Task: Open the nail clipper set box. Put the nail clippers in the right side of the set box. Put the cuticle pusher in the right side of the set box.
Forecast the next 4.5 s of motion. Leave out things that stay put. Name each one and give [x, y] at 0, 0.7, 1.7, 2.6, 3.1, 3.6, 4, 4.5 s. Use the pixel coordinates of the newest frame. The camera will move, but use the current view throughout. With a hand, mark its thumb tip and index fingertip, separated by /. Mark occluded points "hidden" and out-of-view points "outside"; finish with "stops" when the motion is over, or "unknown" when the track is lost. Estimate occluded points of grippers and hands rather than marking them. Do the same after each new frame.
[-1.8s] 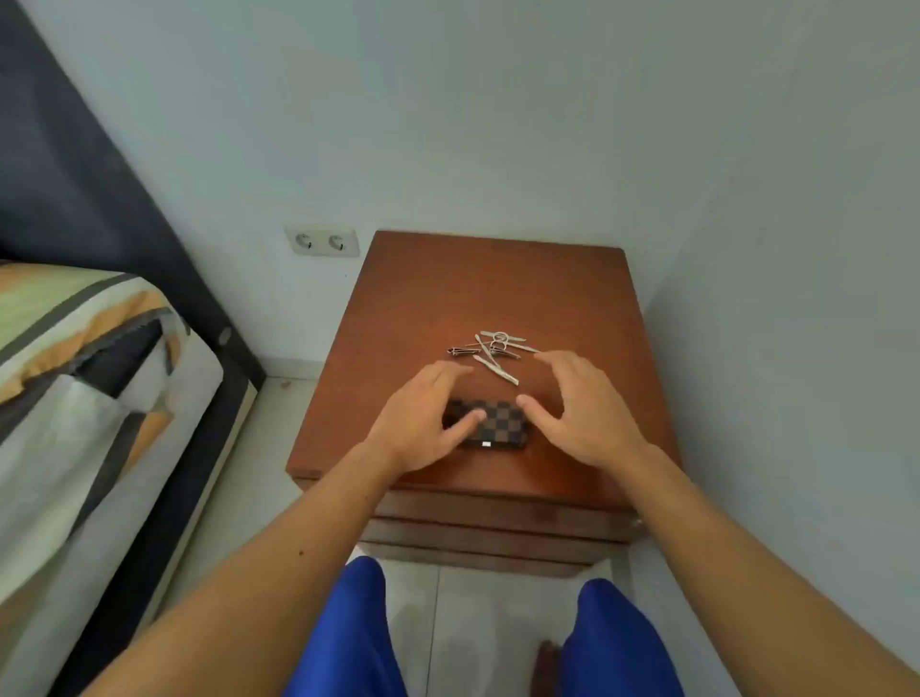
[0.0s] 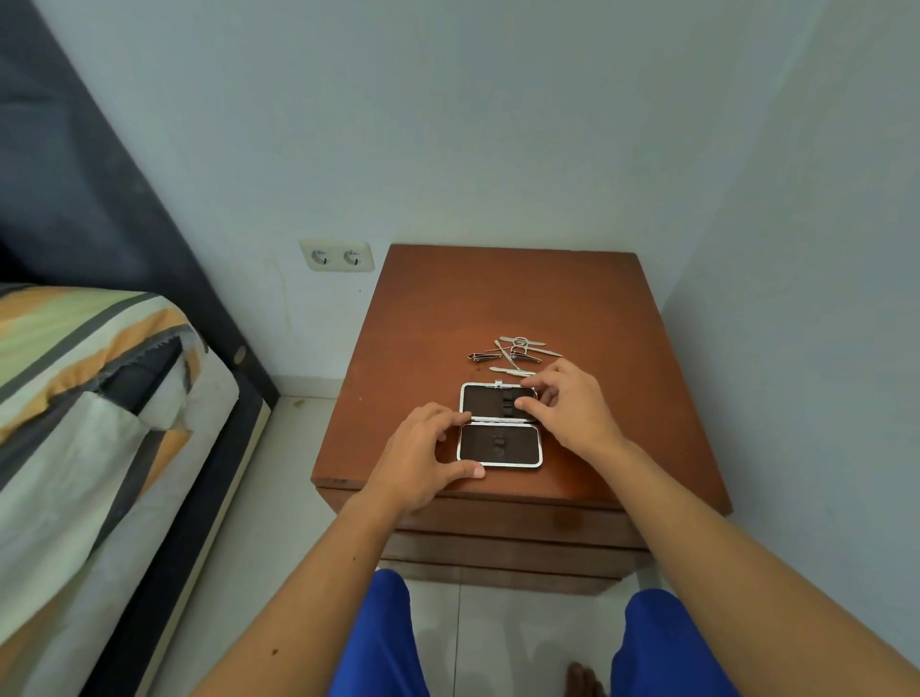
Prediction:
checkered manicure case: [500, 425] [514, 436] stops
silver nail clipper: [523, 356] [523, 356] [523, 356] [525, 387] [523, 428] [528, 439] stops
left hand: [482, 467]/[470, 410] [460, 430]/[475, 405] [488, 466]/[471, 393] stops
right hand: [519, 399]/[522, 382] [549, 467]/[558, 436] [535, 367]/[537, 363] [527, 384]/[520, 365] [524, 428]/[517, 411] [526, 456]/[518, 421] [485, 361]/[482, 351] [474, 358]/[468, 354]

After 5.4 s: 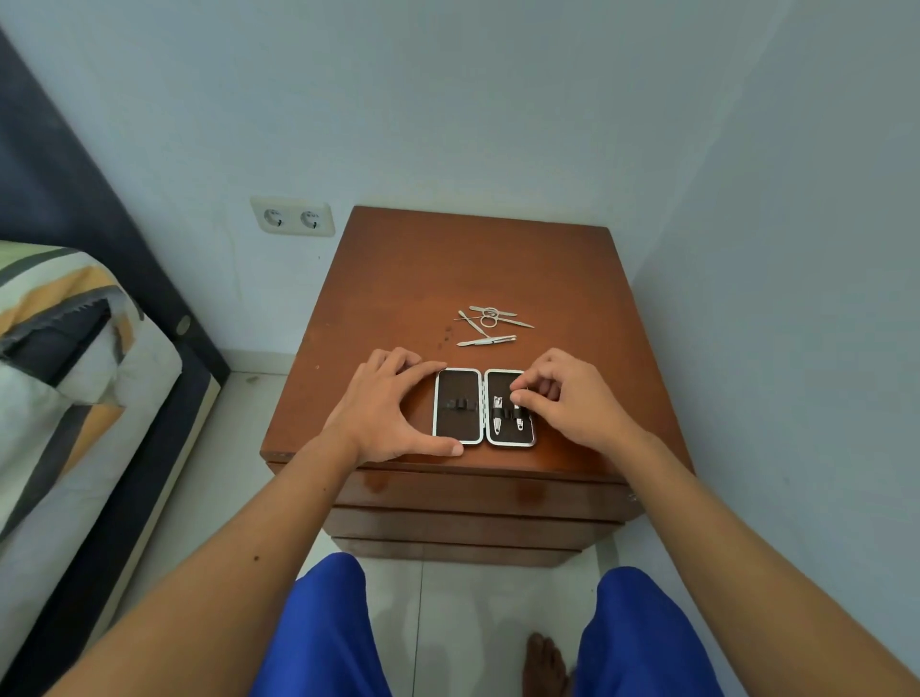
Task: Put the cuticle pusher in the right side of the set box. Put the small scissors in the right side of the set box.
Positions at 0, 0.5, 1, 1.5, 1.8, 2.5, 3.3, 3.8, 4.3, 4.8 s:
small scissors: [502, 319] [502, 319] [502, 319] [501, 318] [502, 323] [520, 331] [505, 399] [508, 404] stops
right hand: [516, 396]/[514, 392] [516, 430]/[516, 398] [514, 332]/[510, 325] [507, 319]/[507, 316] [510, 322]/[509, 324] [523, 343]/[519, 306] [504, 397]/[503, 373] [503, 426]/[503, 383] [493, 331]/[490, 327] [492, 344]/[489, 342]

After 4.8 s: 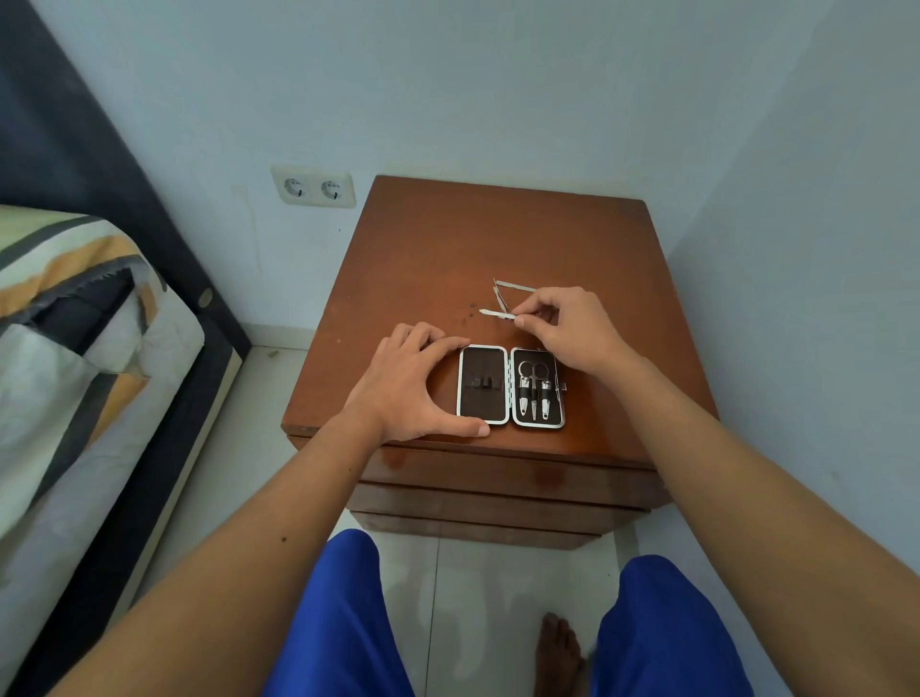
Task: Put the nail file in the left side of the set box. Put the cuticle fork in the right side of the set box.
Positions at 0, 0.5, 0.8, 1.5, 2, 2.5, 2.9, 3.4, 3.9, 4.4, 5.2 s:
silver tweezers: [507, 316] [509, 306] [509, 298] [494, 334] [490, 339] [486, 365] [486, 380] [486, 388] stops
flat metal nail file: [517, 286] [517, 286] [517, 286] [517, 286] [517, 286] [517, 286] [517, 286] [517, 286] [515, 285] [523, 295] [524, 309]
right hand: [519, 321]/[515, 319] [518, 319]/[516, 311] [514, 322]/[509, 289] [482, 340]/[490, 301] [480, 348]/[493, 310] [476, 377]/[481, 332] [477, 402]/[484, 344] [509, 337]/[509, 325] [529, 284]/[529, 286] [545, 296]/[540, 296] [518, 333]/[517, 278]

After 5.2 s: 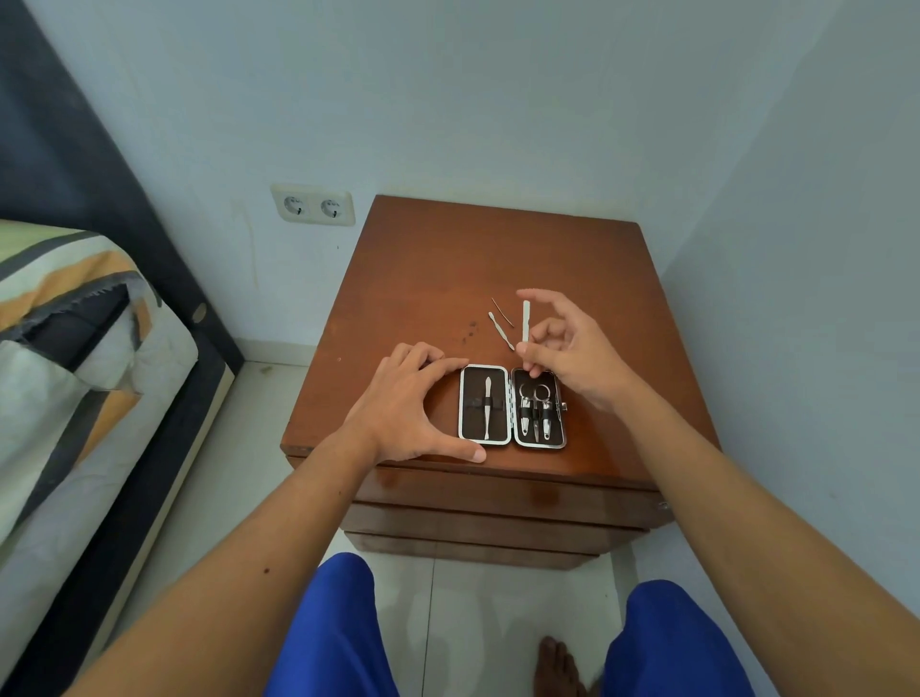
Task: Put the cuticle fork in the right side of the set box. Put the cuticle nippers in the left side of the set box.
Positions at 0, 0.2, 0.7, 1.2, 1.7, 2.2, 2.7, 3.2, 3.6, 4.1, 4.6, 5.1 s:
flat metal nail file: [526, 329] [524, 343] [523, 350] [517, 343] [524, 337] [505, 365] [501, 383] [499, 403] stops
metal cuticle pusher: [502, 331] [502, 331] [502, 331] [502, 331] [502, 331] [502, 331] [502, 331] [502, 331] [502, 331] [500, 329] [502, 329] [482, 363]
right hand: [519, 352]/[518, 298] [515, 350]/[520, 320] [521, 353]/[522, 331] [514, 347]/[515, 343] [522, 327]/[515, 328] [501, 358]/[504, 336] [494, 378]/[501, 356] [497, 419]/[499, 379] [497, 430]/[500, 393] [505, 339]/[490, 301] [499, 348]/[492, 311] [477, 360]/[478, 335]

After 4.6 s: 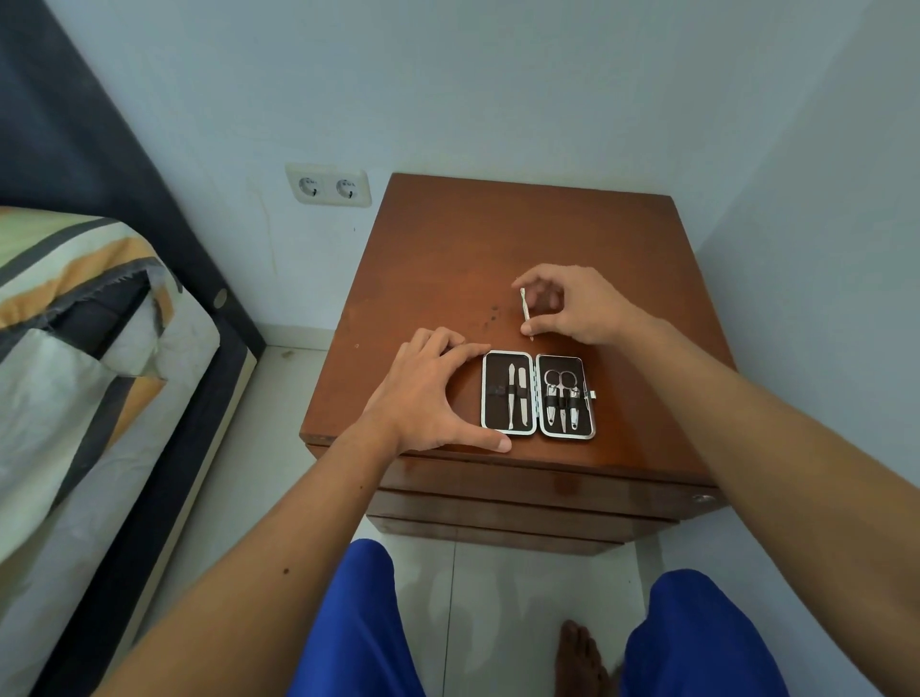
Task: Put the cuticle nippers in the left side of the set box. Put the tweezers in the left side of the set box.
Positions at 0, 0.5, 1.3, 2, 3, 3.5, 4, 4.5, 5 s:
metal cuticle pusher: [526, 313] [505, 350] [492, 377] [491, 398] stops
thin metal ear pick: [524, 296] [524, 296] [524, 296] [524, 296] [515, 298] [518, 341] [504, 352] [499, 359] [501, 368]
right hand: [522, 333]/[515, 294] [499, 346]/[501, 320] [486, 381]/[488, 336] [490, 408]/[488, 364] [515, 297]/[518, 300] [526, 334]/[515, 336] [504, 359]/[497, 335] [498, 368]/[498, 340] [497, 372]/[497, 343]

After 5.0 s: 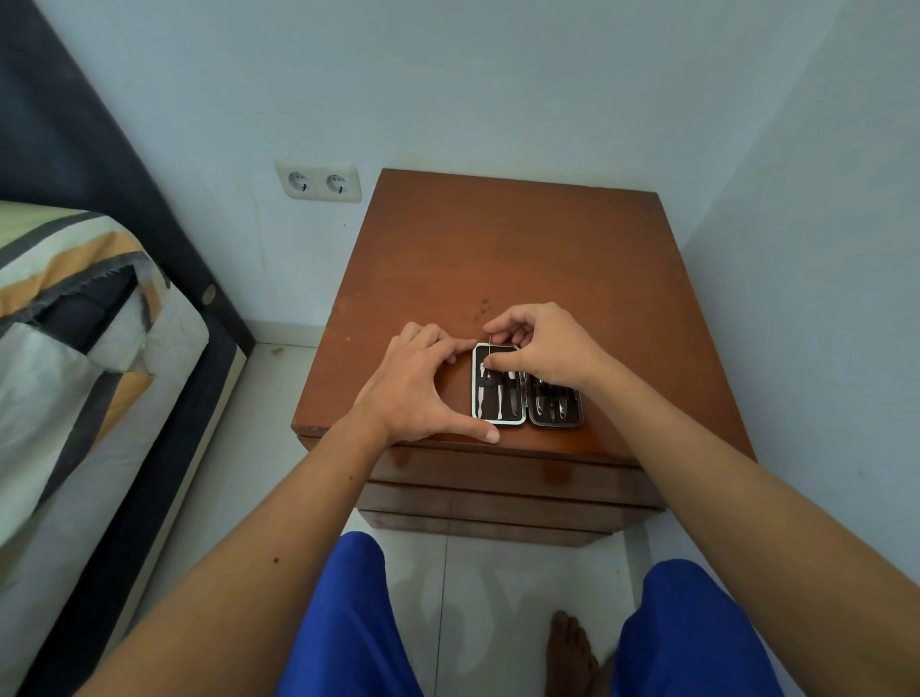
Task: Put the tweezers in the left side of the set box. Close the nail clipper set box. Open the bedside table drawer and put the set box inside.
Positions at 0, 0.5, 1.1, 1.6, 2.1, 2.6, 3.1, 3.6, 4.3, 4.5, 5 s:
checkered manicure case: [526, 385] [526, 386] [526, 385] [527, 385] [525, 383] [520, 366] [515, 386] stops
thin metal ear pick: [490, 358] [490, 368] [491, 385] [492, 383] [503, 394] [503, 394] hidden hidden hidden hidden hidden
left hand: [499, 434]/[477, 342] [499, 435]/[477, 345] [500, 435]/[478, 342] [500, 434]/[479, 342] [502, 435]/[479, 341] [501, 426]/[474, 361] [497, 424]/[473, 367] [495, 400]/[481, 355] [488, 426]/[459, 356] [409, 441]/[354, 349] [374, 451]/[317, 405]
right hand: [487, 364]/[486, 335] [488, 370]/[485, 345] [487, 398]/[492, 359] [490, 394]/[494, 350] [562, 383]/[562, 357] [546, 321]/[524, 308] [532, 389]/[524, 364] [531, 414]/[529, 362] [540, 435]/[558, 353] [608, 458]/[665, 356] [670, 482]/[711, 464]

